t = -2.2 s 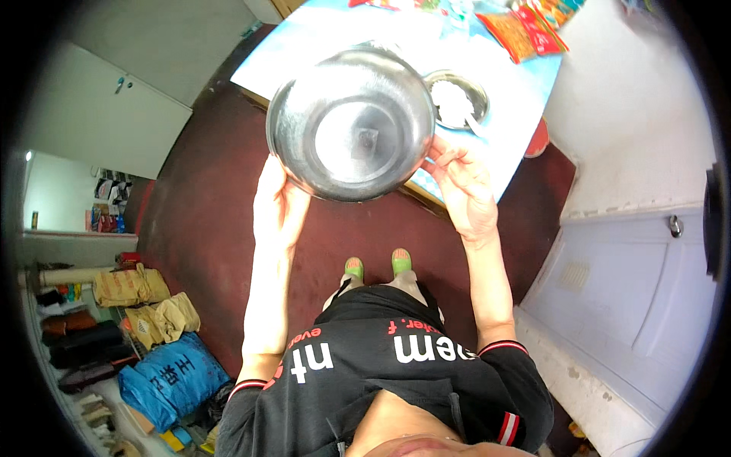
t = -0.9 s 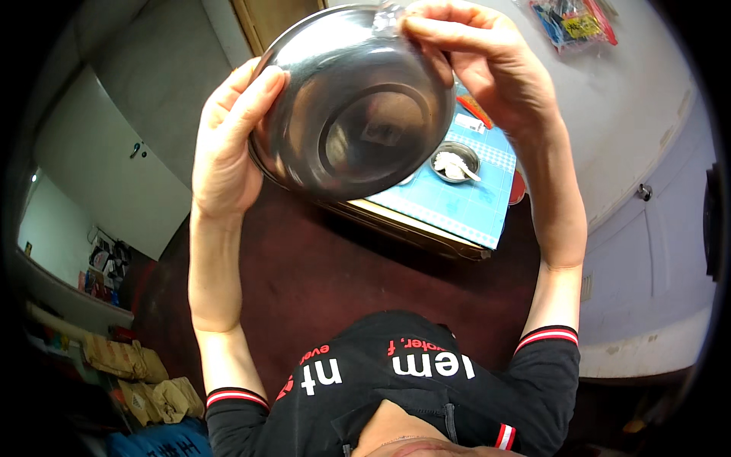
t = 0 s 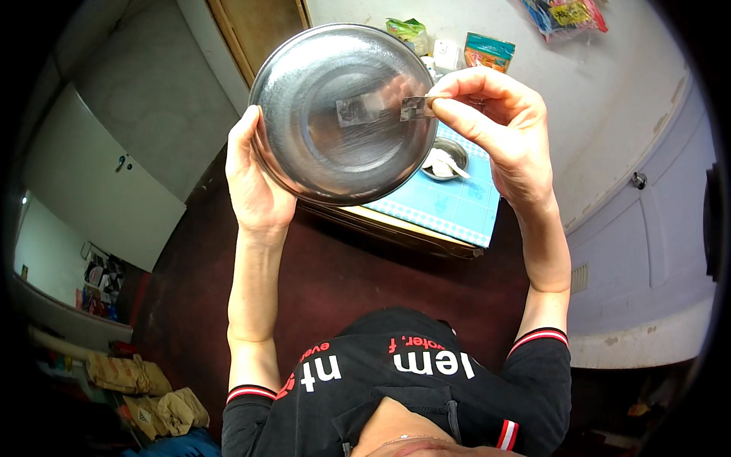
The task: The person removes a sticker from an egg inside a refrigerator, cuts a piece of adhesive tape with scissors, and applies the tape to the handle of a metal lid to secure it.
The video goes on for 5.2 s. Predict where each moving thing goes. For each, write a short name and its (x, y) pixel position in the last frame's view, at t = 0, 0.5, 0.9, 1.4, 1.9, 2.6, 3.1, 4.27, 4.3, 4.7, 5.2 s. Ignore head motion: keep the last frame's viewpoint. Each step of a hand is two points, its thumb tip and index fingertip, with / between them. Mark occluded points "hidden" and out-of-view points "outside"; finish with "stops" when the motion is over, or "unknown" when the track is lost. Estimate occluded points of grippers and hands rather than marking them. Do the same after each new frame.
stainless steel bowl-shaped lid: (343, 114) (337, 124) (330, 130) (323, 132) (319, 133) (322, 132) (331, 134) (345, 148) (344, 148) (359, 171) (393, 187)
small piece of adhesive tape: (416, 109) (376, 120) (353, 130) (347, 130) (345, 129) (351, 131) (360, 132) (367, 144) (366, 145) (415, 122) hidden
left hand: (244, 113)/(264, 100) (260, 127)/(278, 113) (264, 137)/(281, 122) (264, 140)/(276, 127) (268, 139)/(279, 127) (288, 140)/(295, 131) (303, 147)/(309, 149) (298, 148)/(306, 138) (298, 149)/(306, 139) (289, 162)/(308, 145) (320, 172)/(340, 161)
right hand: (440, 111)/(438, 99) (396, 121)/(399, 112) (370, 128)/(371, 120) (361, 125)/(364, 119) (359, 126)/(362, 122) (361, 125)/(363, 124) (369, 129)/(373, 122) (376, 144)/(382, 139) (376, 144)/(381, 139) (425, 126)/(427, 118) (472, 151)/(448, 163)

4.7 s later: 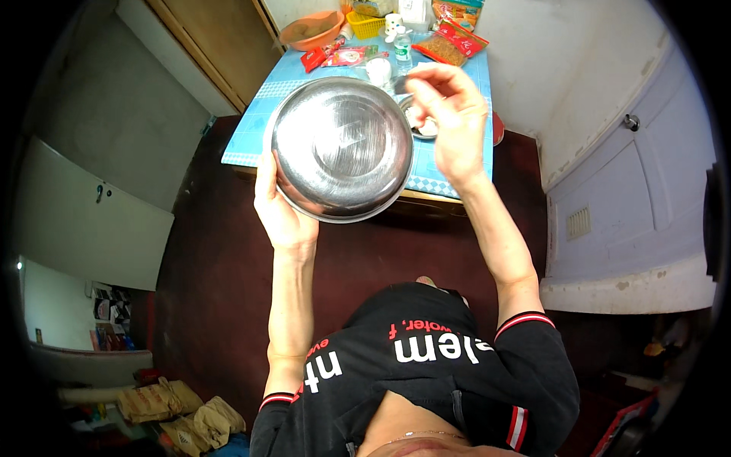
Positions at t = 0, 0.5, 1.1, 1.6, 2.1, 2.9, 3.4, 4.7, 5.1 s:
stainless steel bowl-shaped lid: (342, 150) (384, 161) (454, 150) (478, 151) (485, 164) (588, 295) (635, 375) hidden hidden
left hand: (261, 156)/(279, 132) (298, 159)/(319, 143) (436, 148)/(384, 117) (461, 143)/(426, 115) (482, 160)/(439, 118) (584, 283)/(593, 233) (635, 367)/(654, 337) unknown
right hand: (412, 88)/(413, 79) (467, 109)/(440, 125) (502, 125)/(485, 126) (523, 131)/(507, 128) (536, 154)/(522, 149) (616, 326)/(613, 315) (631, 405)/(632, 398) unknown

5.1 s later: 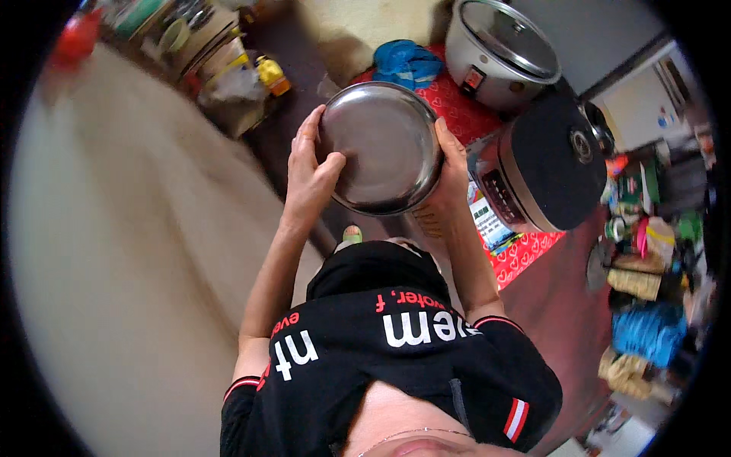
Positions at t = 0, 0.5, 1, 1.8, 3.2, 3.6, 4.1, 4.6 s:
stainless steel bowl-shaped lid: (379, 147) (440, 128) (454, 95) (443, 74) (434, 80) (432, 83) (433, 84) (452, 75)
blue cleaning cloth: (405, 64) (405, 64) (416, 59) (419, 82) (405, 91) (400, 94) (408, 93) (387, 69)
left hand: (341, 152)/(326, 112) (394, 91)/(398, 80) (403, 54)/(401, 51) (429, 76)/(442, 56) (419, 85)/(432, 62) (409, 89)/(429, 58) (417, 81)/(427, 54) (427, 45)/(427, 40)
right hand: (446, 122)/(424, 120) (487, 132)/(477, 129) (491, 104)/(481, 106) (473, 81)/(463, 79) (468, 89)/(456, 89) (468, 93)/(457, 93) (472, 95)/(461, 90) (506, 105)/(495, 91)

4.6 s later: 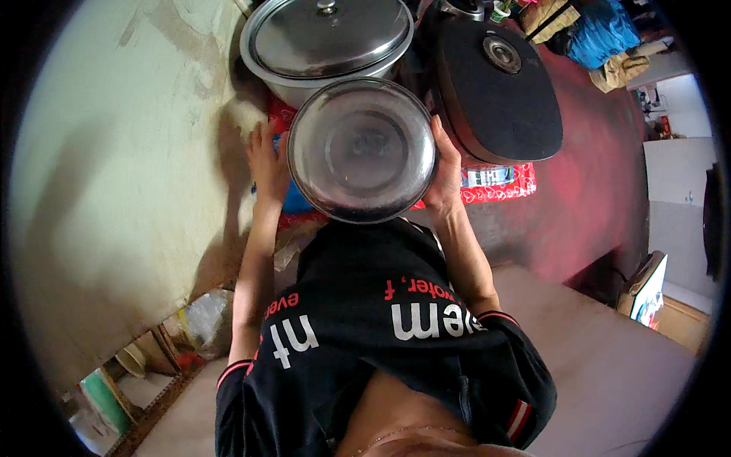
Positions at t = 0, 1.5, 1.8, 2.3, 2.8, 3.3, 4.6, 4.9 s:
stainless steel bowl-shaped lid: (362, 150) (335, 155) (339, 151) (344, 147) (346, 149) (342, 152) (481, 117) (494, 120)
small piece of adhesive tape: hidden (420, 163) (385, 160) (383, 161) (369, 160) (367, 161) (536, 101) (561, 118)
left hand: (283, 137)/(272, 129) (268, 141)/(283, 137) (270, 141)/(286, 136) (273, 140)/(289, 132) (279, 142)/(294, 142) (279, 147)/(293, 144) (453, 84)/(440, 92) (483, 104)/(483, 100)
right hand: (438, 120)/(408, 113) (428, 157)/(429, 141) (400, 158)/(400, 155) (397, 160)/(400, 157) (384, 156)/(384, 153) (381, 156)/(380, 153) (547, 104)/(546, 103) (569, 121)/(568, 118)

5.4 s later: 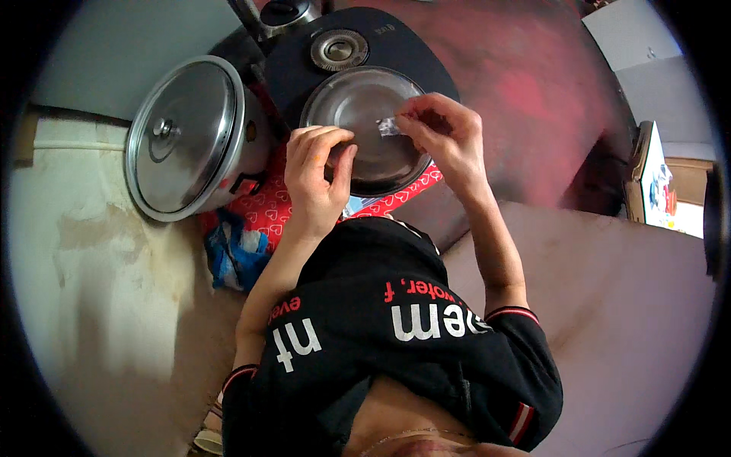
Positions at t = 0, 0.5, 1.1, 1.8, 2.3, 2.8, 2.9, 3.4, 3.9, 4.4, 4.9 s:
small piece of adhesive tape: (388, 126) (367, 119) (365, 120) (367, 117) (365, 117) (364, 117) (364, 117) (370, 116) stops
white tape backing paper: hidden hidden hidden hidden hidden hidden hidden hidden hidden (387, 109) (392, 94)
left hand: (350, 149)/(348, 138) (340, 140)/(341, 127) (351, 139)/(359, 121) (351, 143)/(363, 124) (346, 144)/(362, 122) (347, 143)/(362, 123) (347, 143)/(363, 123) (348, 144)/(365, 125) (352, 141)/(368, 124) (351, 141)/(372, 118) (348, 141)/(375, 117)
right hand: (402, 124)/(402, 118) (374, 108)/(370, 105) (376, 112)/(373, 104) (376, 110)/(372, 105) (388, 123)/(372, 104) (381, 118)/(372, 103) (381, 118)/(371, 103) (391, 116)/(380, 100) (396, 116)/(385, 99) (401, 113)/(392, 96) (411, 101)/(404, 81)

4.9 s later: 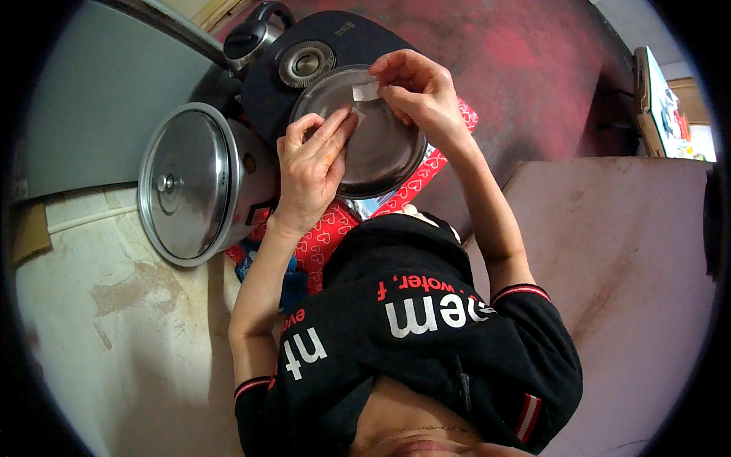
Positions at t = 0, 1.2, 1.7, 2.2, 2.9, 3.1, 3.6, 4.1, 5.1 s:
stainless steel bowl-shaped lid: (359, 133) (349, 132) (331, 151) (266, 167) (270, 313) (287, 350) (320, 419) (332, 433) (272, 415)
small piece of adhesive tape: (356, 115) (338, 124) (318, 143) (289, 180) (280, 327) (295, 366) (325, 433) (329, 444) (274, 432)
white tape backing paper: (365, 91) (374, 82) (363, 90) (306, 83) (231, 268) (249, 324) (287, 418) (294, 434) hidden
left hand: (339, 150)/(356, 119) (312, 135)/(298, 104) (292, 168)/(286, 159) (269, 227)/(219, 205) (293, 355)/(264, 360) (307, 391)/(284, 393) (335, 450)/(322, 448) outside (276, 437)/(266, 434)
right hand: (387, 93)/(375, 75) (396, 79)/(382, 82) (343, 138)/(368, 99) (307, 176)/(320, 90) (280, 314)/(242, 265) (287, 350)/(255, 314) (331, 427)/(290, 413) (309, 432)/(293, 430) (252, 427)/(255, 425)

